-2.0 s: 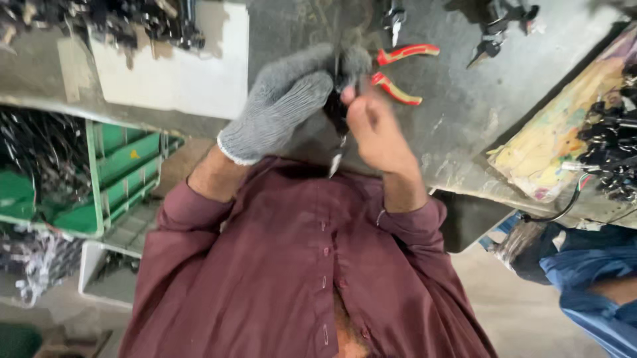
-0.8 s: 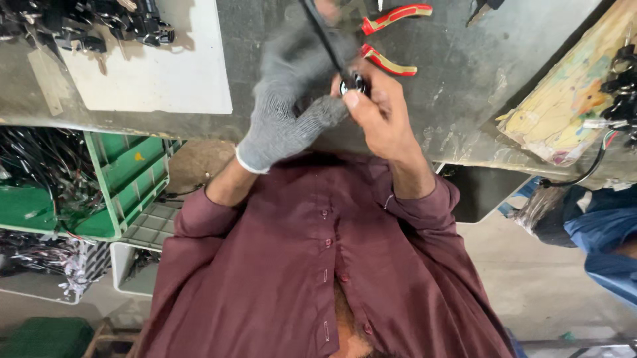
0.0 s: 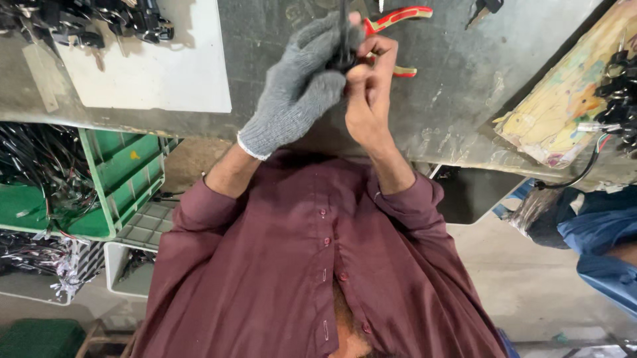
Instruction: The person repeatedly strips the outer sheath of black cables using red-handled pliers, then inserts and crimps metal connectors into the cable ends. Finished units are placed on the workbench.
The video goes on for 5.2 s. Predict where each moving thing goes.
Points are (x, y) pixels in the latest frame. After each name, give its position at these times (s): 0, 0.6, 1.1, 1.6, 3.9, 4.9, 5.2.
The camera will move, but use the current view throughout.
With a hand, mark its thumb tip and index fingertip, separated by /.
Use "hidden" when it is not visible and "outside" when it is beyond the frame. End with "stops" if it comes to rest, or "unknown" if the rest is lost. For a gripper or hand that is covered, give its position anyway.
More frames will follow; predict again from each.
red-handled pliers: (374, 32) (403, 72) (353, 103) (347, 105) (356, 33) stops
black key switch with cable: (344, 62) (328, 94) (313, 110) (312, 107) hidden hidden hidden
black key switch with cable: hidden hidden hidden hidden hidden (370, 115) (333, 80)
left hand: (328, 77)/(334, 50) (322, 107)/(333, 90) (318, 123)/(326, 93) (325, 120)/(309, 62) (243, 2)/outside (338, 101)/(355, 95) (325, 76)/(342, 49)
right hand: (343, 84)/(353, 49) (381, 63)/(385, 38) (325, 88)/(354, 77) (331, 102)/(348, 85) outside (324, 170)/(312, 150) (334, 101)/(331, 87)

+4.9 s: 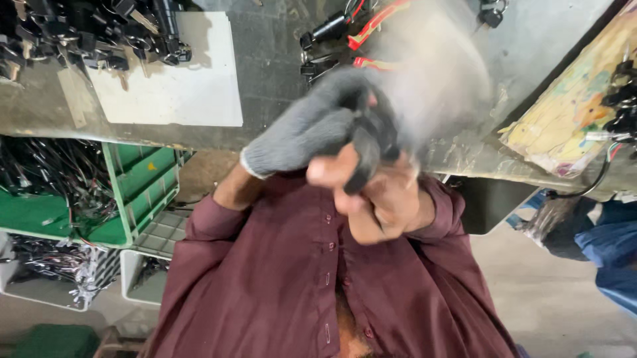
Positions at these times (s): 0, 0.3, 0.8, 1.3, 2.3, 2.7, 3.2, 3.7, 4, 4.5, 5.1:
red-handled pliers: (356, 52) (356, 52) (356, 52) (356, 52) (356, 52) (356, 52) (356, 52) (356, 52) (360, 54) (379, 111) (358, 102)
black key switch with cable: (370, 129) (336, 97) (404, 192) (317, 94) (344, 90) (357, 90) (344, 124) (340, 85) (293, 84) (341, 125) (320, 118)
left hand: (340, 116)/(357, 110) (327, 94)/(343, 70) (397, 198)/(406, 186) (308, 88)/(324, 62) (332, 97)/(304, 59) (338, 106)/(321, 61) (341, 142)/(356, 113) (328, 100)/(335, 70) (287, 84)/(297, 63) (337, 135)/(346, 97) (336, 143)/(323, 82)
right hand: (328, 181)/(315, 163) (338, 115)/(335, 103) outside/(563, 186) (336, 104)/(334, 71) (354, 108)/(350, 72) (350, 100)/(341, 87) (342, 136)/(331, 122) (343, 102)/(350, 75) (334, 91)/(364, 39) (351, 103)/(368, 86) (336, 109)/(359, 93)

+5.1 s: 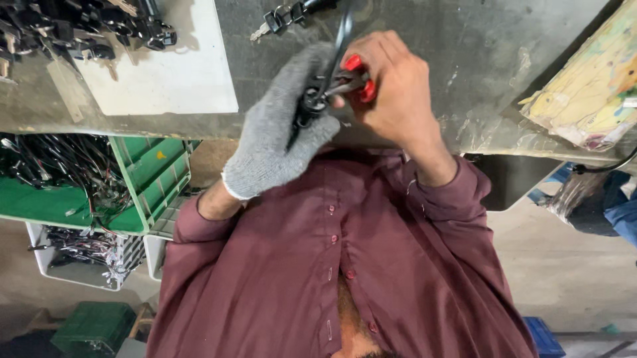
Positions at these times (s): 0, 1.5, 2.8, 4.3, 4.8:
red-handled pliers: (356, 80) (359, 89) (390, 43) (454, 35) (454, 35)
black key switch with cable: (313, 101) (328, 78) hidden hidden hidden
black key switch with cable: (311, 4) (311, 4) (311, 4) (287, 173) (322, 249)
left hand: (333, 128)/(313, 61) (334, 103)/(324, 47) outside (263, 173)/(274, 148) (360, 213)/(369, 202)
right hand: (333, 88)/(358, 69) (340, 95)/(361, 76) (354, 52)/(402, 16) (304, 154)/(309, 146) (568, 218)/(439, 234)

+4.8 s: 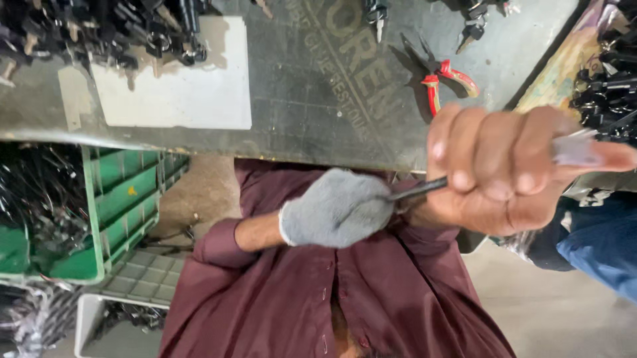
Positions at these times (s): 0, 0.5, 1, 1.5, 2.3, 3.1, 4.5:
red-handled pliers: (438, 75) (438, 75) (438, 75) (438, 75) (438, 75) (438, 75) (371, 106)
black key switch with cable: (388, 199) (315, 113) (350, 126) (353, 123) (354, 93) (353, 96) (344, 104)
left hand: (382, 210)/(391, 197) (310, 111)/(322, 91) (332, 135)/(308, 84) (341, 124)/(335, 100) (336, 91)/(329, 64) (354, 99)/(358, 89) (361, 125)/(354, 65)
right hand: (596, 144)/(489, 182) (354, 111)/(344, 87) (346, 135)/(351, 109) (344, 131)/(346, 103) (350, 98)/(342, 103) (358, 106)/(352, 93) (348, 114)/(367, 94)

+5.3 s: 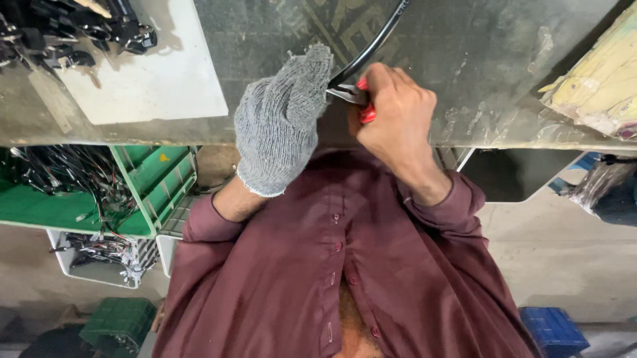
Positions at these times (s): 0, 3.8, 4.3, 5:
red-handled pliers: (364, 99) (381, 82) stops
black key switch with cable: hidden hidden (334, 188) (304, 217)
left hand: (315, 109)/(318, 70) (300, 59)/(278, 11) (333, 190)/(334, 182) (245, 204)/(279, 208)

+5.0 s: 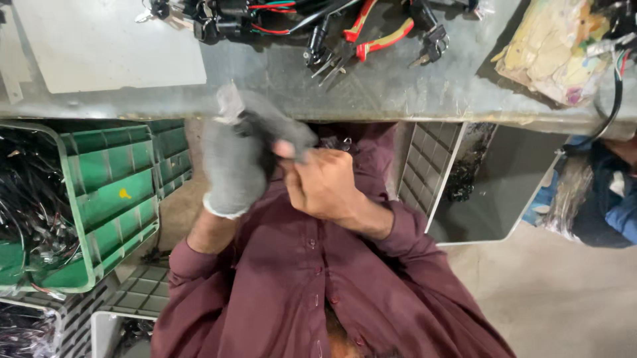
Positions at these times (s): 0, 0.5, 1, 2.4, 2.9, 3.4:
black key switch with cable: (287, 154) (310, 120) (373, 111) (336, 63) (336, 79) (353, 86)
left hand: (219, 105)/(258, 109) (298, 108)/(301, 77) (365, 127)/(374, 107) (324, 74)/(306, 40) (325, 80)/(317, 55) (356, 87)/(365, 50)
right hand: (285, 162)/(290, 162) (321, 139)/(322, 135) (379, 116)/(367, 107) (337, 82)/(338, 54) (330, 92)/(334, 64) (345, 101)/(335, 93)

